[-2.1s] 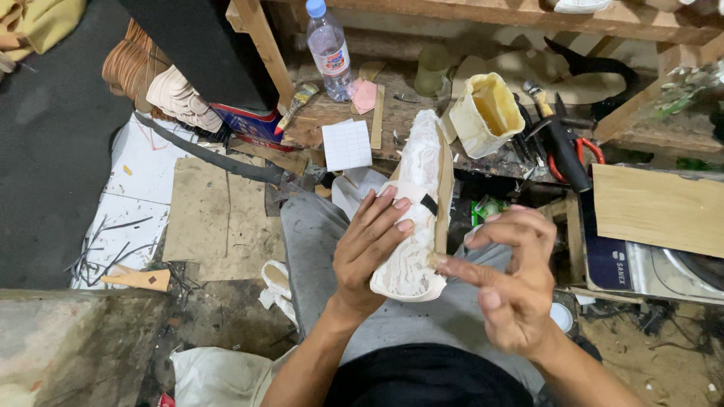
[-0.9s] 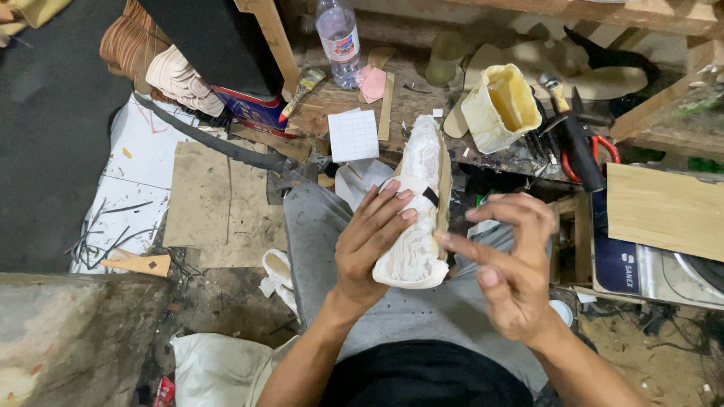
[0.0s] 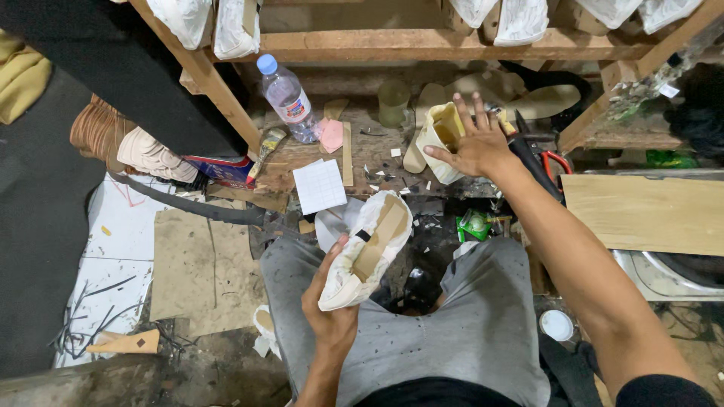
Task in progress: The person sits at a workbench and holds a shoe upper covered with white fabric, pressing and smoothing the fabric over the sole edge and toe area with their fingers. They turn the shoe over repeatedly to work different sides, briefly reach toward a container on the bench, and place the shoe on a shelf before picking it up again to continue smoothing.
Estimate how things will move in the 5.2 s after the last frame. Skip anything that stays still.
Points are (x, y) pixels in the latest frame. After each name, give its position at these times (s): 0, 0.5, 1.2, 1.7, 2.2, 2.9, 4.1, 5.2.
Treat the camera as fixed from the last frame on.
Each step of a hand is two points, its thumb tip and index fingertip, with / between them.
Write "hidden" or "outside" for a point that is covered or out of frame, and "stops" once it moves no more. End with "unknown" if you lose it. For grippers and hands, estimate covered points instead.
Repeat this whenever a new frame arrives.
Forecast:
white lace shoe on a last: (366, 251) (387, 246) (396, 267) (398, 273) (399, 277) (398, 291) (386, 312) (390, 328)
left hand: (365, 278)/(340, 245) (390, 281)/(372, 251) (397, 300)/(384, 271) (405, 309)/(384, 270) (403, 309)/(385, 268) (398, 312)/(387, 268) (397, 340)/(383, 277) (356, 319)/(356, 268)
right hand: (422, 152)/(447, 103) (475, 278)/(423, 246) (466, 331)/(413, 294) (459, 332)/(410, 297) (452, 334)/(408, 296) (439, 342)/(406, 294) (432, 326)/(397, 285) (420, 322)/(389, 274)

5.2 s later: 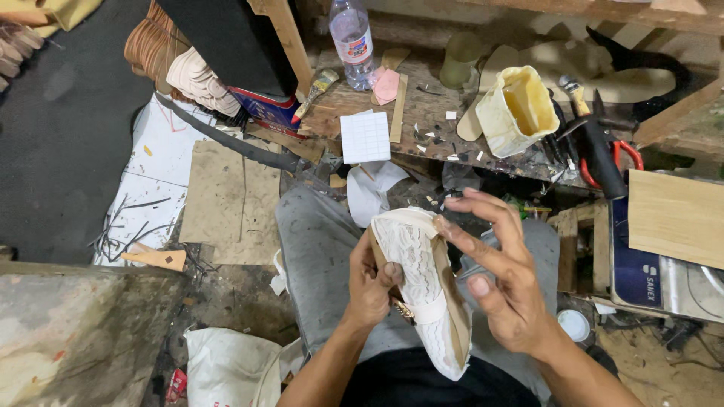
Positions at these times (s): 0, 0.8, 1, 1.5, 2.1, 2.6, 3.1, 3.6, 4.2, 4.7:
white lace shoe on a last: (422, 285) (414, 282) (412, 283) (411, 278) (397, 288) (407, 283) (406, 279) (406, 277) (396, 282) (399, 279)
left hand: (392, 268)/(394, 222) (396, 259)/(390, 224) (393, 261)/(390, 225) (391, 262)/(390, 222) (367, 246)/(388, 209) (372, 258)/(402, 217) (382, 255)/(398, 215) (381, 252)/(395, 211) (354, 242)/(377, 219) (373, 232)/(374, 203)
right hand: (471, 277)/(441, 226) (437, 278)/(429, 231) (439, 282)/(428, 235) (456, 266)/(437, 232) (439, 304)/(427, 243) (445, 293)/(425, 241) (443, 285)/(426, 242) (430, 270)/(416, 234) (510, 104)/(515, 98) (519, 155)/(504, 167)

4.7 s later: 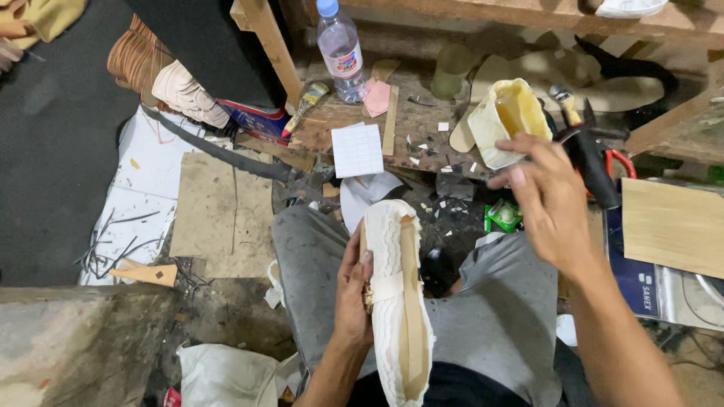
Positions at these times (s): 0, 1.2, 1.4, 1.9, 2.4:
white lace shoe on a last: (396, 298) (411, 320) stops
left hand: (368, 252)/(368, 220) (386, 277)/(388, 233) (387, 278)/(388, 232) (387, 275)/(396, 236) (392, 275)/(405, 237)
right hand: (515, 175)/(499, 184) (451, 306)/(429, 246) (445, 307)/(428, 248) (448, 312)/(437, 257) (454, 321)/(442, 268)

